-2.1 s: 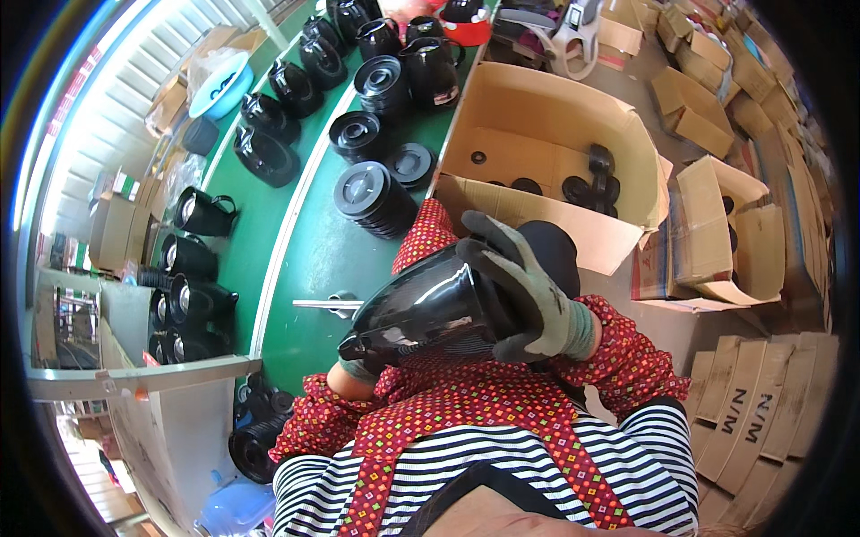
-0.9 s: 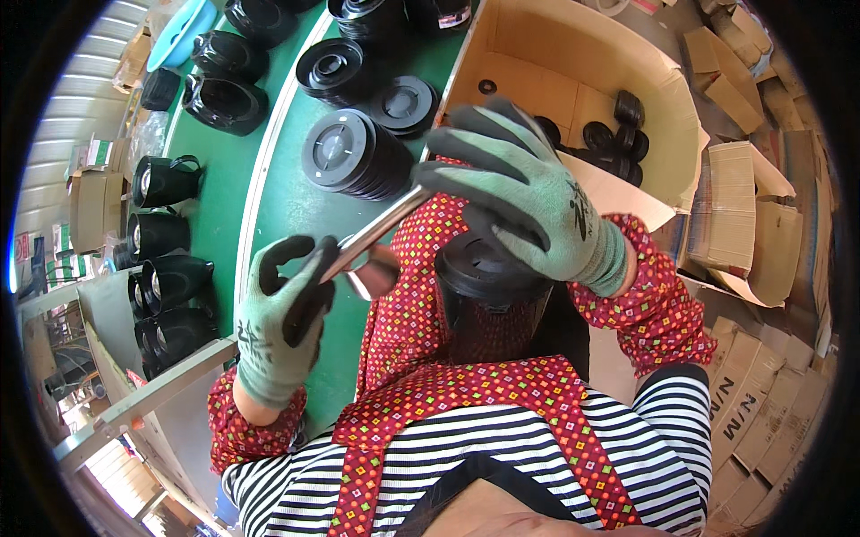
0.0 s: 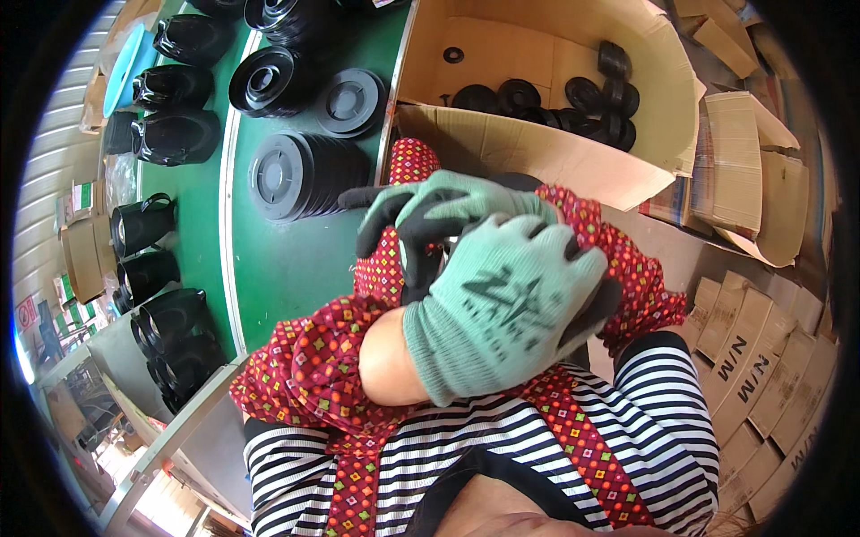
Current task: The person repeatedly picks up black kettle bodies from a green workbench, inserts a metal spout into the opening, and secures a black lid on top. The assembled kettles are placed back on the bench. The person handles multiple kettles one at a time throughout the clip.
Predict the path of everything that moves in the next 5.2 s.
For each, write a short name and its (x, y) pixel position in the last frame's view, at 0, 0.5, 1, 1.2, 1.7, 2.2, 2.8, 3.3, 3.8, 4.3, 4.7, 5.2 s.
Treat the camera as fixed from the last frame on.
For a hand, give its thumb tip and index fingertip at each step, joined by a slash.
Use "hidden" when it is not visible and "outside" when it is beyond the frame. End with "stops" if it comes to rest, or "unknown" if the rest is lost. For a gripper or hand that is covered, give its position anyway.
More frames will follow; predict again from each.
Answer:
black kettle body: (468, 324) (468, 324) (468, 324) (468, 324) (468, 324) (464, 307) (117, 279) (145, 145) stops
black kettle body: (141, 223) (141, 223) (141, 223) (141, 223) (141, 223) (141, 223) (141, 223) (141, 223) (141, 214) (161, 265) (277, 319) (355, 345)
metal T-handle wrench: (437, 255) (454, 250) (464, 249) (458, 265) (459, 219) (320, 289) (307, 314) (307, 314) (307, 314) (307, 314) (307, 314) hidden
left hand: (587, 316)/(583, 267) (337, 334)/(398, 317) (422, 288)/(431, 233) (429, 272)/(436, 225) (412, 218)/(410, 186) (324, 316)/(304, 307) (155, 319)/(154, 298) (152, 145)/(159, 149) (149, 216)/(129, 226) (197, 289)/(176, 288) (228, 381)/(186, 364) (332, 351)/(337, 298)
right hand: (431, 240)/(410, 244) (485, 290)/(486, 225) (482, 298)/(468, 198) (483, 289)/(457, 213) (508, 264)/(483, 192) (501, 247)/(508, 217) (321, 251)/(304, 214) (414, 228)/(397, 200) (412, 224)/(398, 196) (242, 271)/(230, 192) (280, 331)/(272, 270) (275, 318)/(251, 282)

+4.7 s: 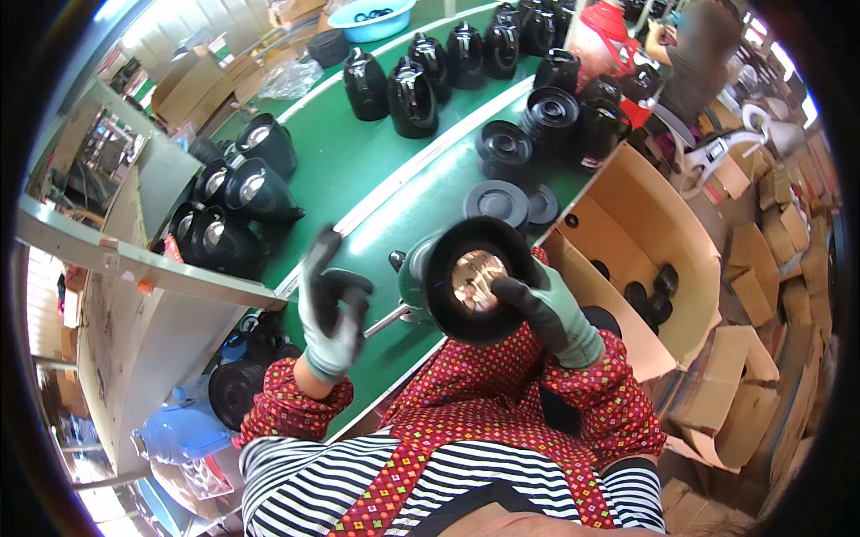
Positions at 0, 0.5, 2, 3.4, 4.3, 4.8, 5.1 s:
black kettle body: (468, 279) (439, 352) (534, 321) (565, 367) (559, 366) (586, 352) (578, 351)
round black plastic lid: (494, 204) (494, 204) (615, 330) hidden hidden hidden hidden
left hand: (361, 286)/(331, 238) (431, 342)/(451, 312) (471, 305)/(466, 267) (504, 359)/(514, 305) (521, 336)/(541, 314) (500, 309)/(519, 275) (526, 296)/(537, 272)
right hand: (497, 282)/(486, 250) (459, 279)/(439, 245) (619, 332)/(604, 274) (630, 322)/(583, 299) (598, 341)/(569, 315) (633, 379)/(645, 313) (621, 345)/(607, 311)

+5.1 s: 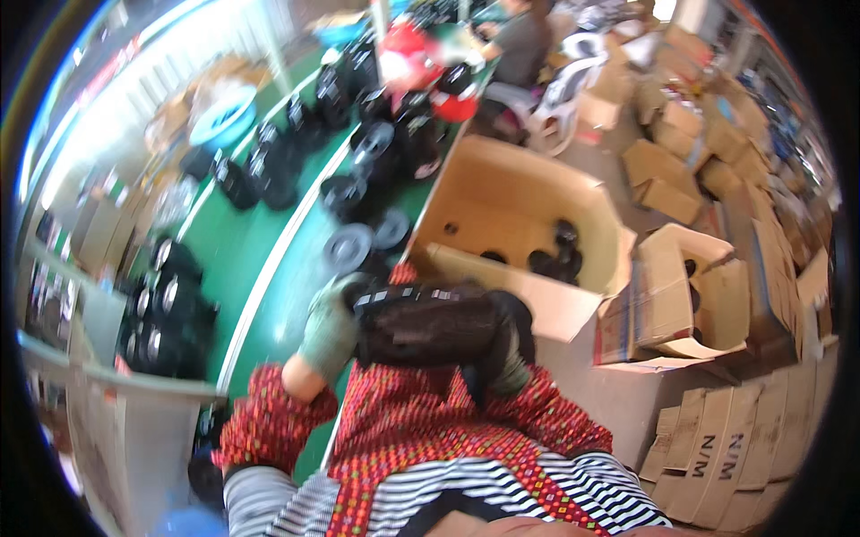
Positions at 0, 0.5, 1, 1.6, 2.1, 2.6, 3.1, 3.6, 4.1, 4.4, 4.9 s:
black kettle body: (427, 326) (435, 318) (470, 356) (448, 337) stops
metal T-handle wrench: hidden (309, 353) (309, 353) (346, 305) (452, 292) (451, 290) (450, 287) (450, 284) (448, 303) (448, 301) (418, 281)
round black plastic lid: hidden hidden (481, 304) (443, 314) stops
left hand: (373, 304)/(374, 281) (435, 378)/(418, 307) (370, 402)/(361, 359) (318, 348)/(318, 313) (443, 312)/(465, 273) (481, 333)/(498, 313) (475, 344)/(492, 323) (416, 263)/(431, 289) (439, 296)/(448, 272) (442, 294)/(459, 279) (386, 282)/(391, 268)
right hand: (489, 305)/(464, 284) (437, 327)/(433, 278) (464, 311)/(455, 312) (416, 279)/(394, 254) (434, 294)/(421, 275) (440, 306)/(428, 287) (442, 304)/(430, 286) (458, 319)/(454, 293) (442, 317)/(454, 283) (469, 318)/(466, 284) (463, 334)/(460, 275)

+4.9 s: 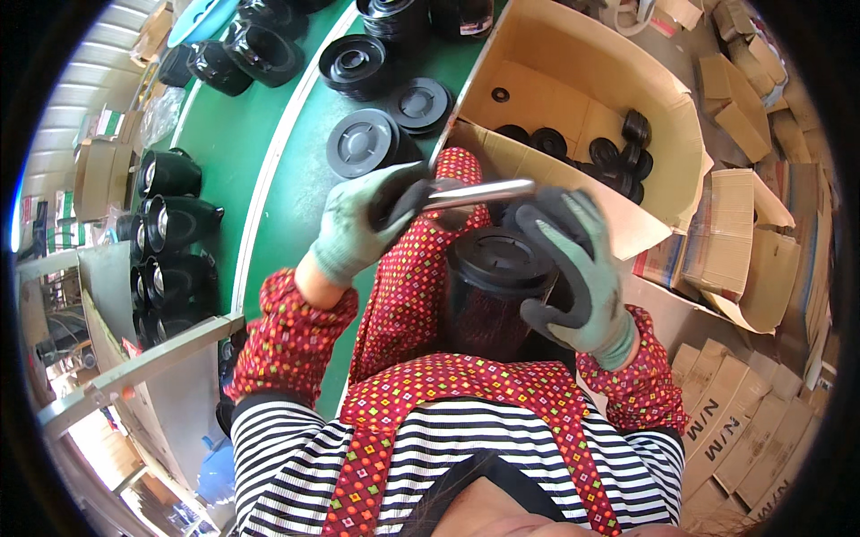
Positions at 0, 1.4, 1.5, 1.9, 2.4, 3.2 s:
black kettle body: (494, 295) (189, 123) (196, 113) stops
black kettle body: (169, 175) (169, 175) (169, 175) (169, 175) (158, 154) (344, 263)
metal T-handle wrench: (460, 201) (328, 291) (328, 291) (328, 291) (328, 291) hidden
left hand: (413, 197)/(421, 175) (196, 133)/(201, 136) (194, 120)/(198, 124) (193, 118)/(159, 148) (154, 158)/(140, 169) (325, 332)/(306, 302)
right hand: (518, 295)/(528, 216) (397, 257)/(384, 225) (398, 258)/(381, 230) (401, 265)/(381, 241) (387, 260)/(371, 237) (382, 240)/(376, 195)

